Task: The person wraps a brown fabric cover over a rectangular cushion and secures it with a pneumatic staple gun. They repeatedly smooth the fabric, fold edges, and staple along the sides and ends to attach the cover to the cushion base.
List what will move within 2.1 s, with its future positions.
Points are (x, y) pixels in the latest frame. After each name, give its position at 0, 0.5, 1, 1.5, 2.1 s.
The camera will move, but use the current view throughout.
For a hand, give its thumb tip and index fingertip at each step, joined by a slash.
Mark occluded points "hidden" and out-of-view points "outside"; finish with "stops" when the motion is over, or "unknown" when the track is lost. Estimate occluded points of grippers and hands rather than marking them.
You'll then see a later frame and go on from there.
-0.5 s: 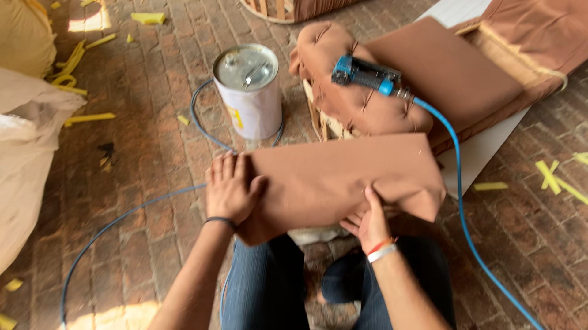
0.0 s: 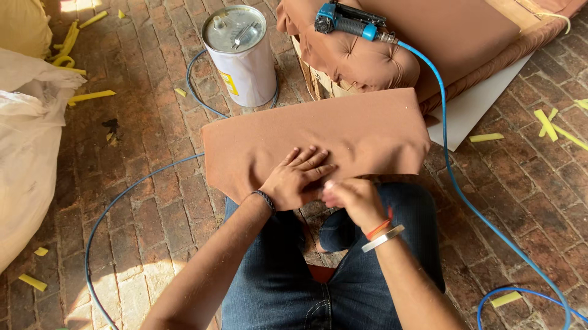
brown fabric cover: (314, 145) (312, 139) (313, 146) (295, 220) (295, 220)
left hand: (320, 192)/(326, 157) (253, 157)/(235, 130) (262, 163)/(244, 133) (332, 304)/(369, 262) (339, 293)/(386, 246)
right hand: (334, 182)/(328, 192) (298, 175)/(292, 146) (392, 161)/(414, 137) outside outside

